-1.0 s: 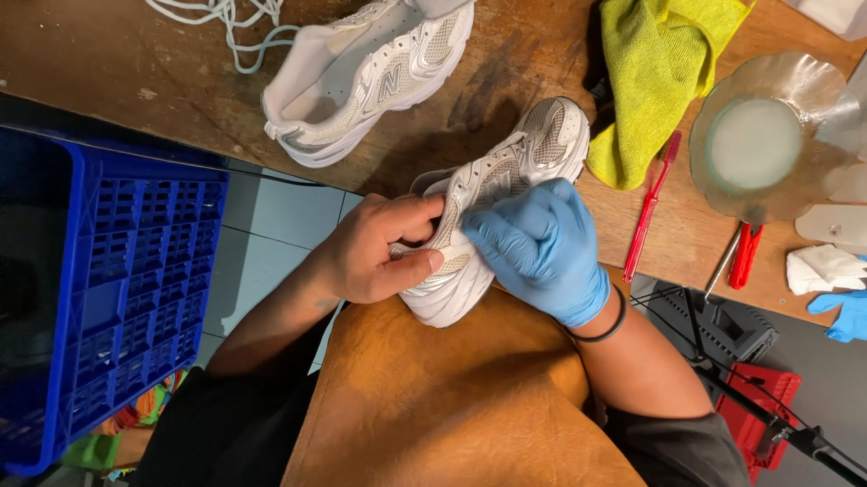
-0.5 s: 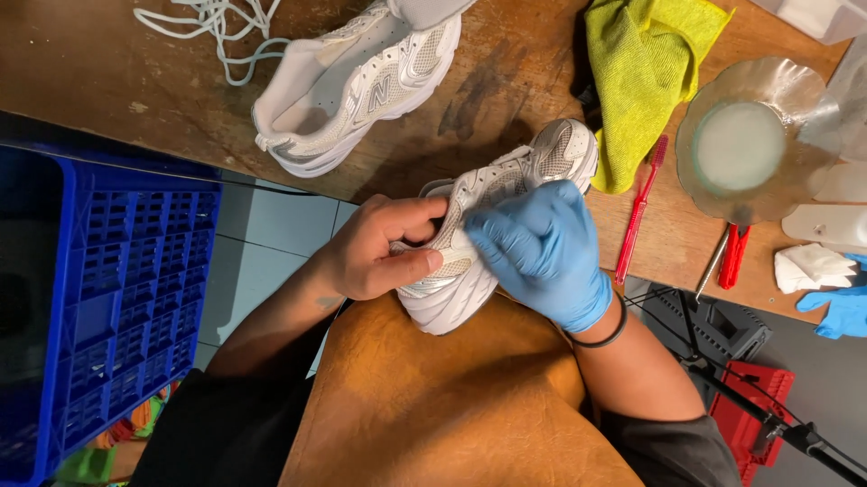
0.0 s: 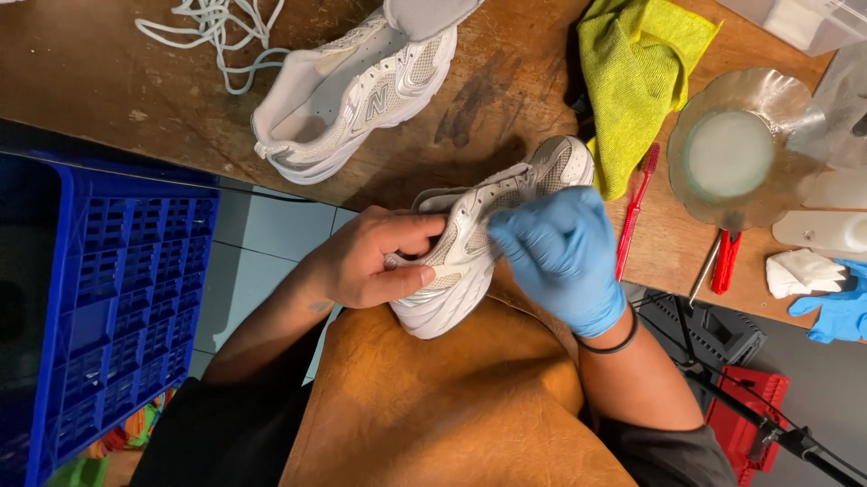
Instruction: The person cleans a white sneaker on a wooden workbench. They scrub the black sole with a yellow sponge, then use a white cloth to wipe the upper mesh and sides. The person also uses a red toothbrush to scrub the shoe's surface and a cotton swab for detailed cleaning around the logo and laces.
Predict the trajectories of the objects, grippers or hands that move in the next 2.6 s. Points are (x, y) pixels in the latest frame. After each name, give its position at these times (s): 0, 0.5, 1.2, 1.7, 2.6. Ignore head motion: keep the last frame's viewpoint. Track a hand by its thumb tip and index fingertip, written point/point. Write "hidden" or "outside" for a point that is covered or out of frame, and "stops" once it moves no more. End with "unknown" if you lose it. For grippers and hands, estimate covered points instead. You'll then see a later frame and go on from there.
left hand: (426, 271)/(459, 220) (434, 286)/(474, 233) (452, 258)/(474, 209) (458, 257)/(473, 238) (461, 255)/(468, 241)
right hand: (497, 232)/(495, 230) (492, 207)/(500, 208) (513, 206)/(512, 208) (495, 226)/(489, 223) (535, 205)/(511, 208)

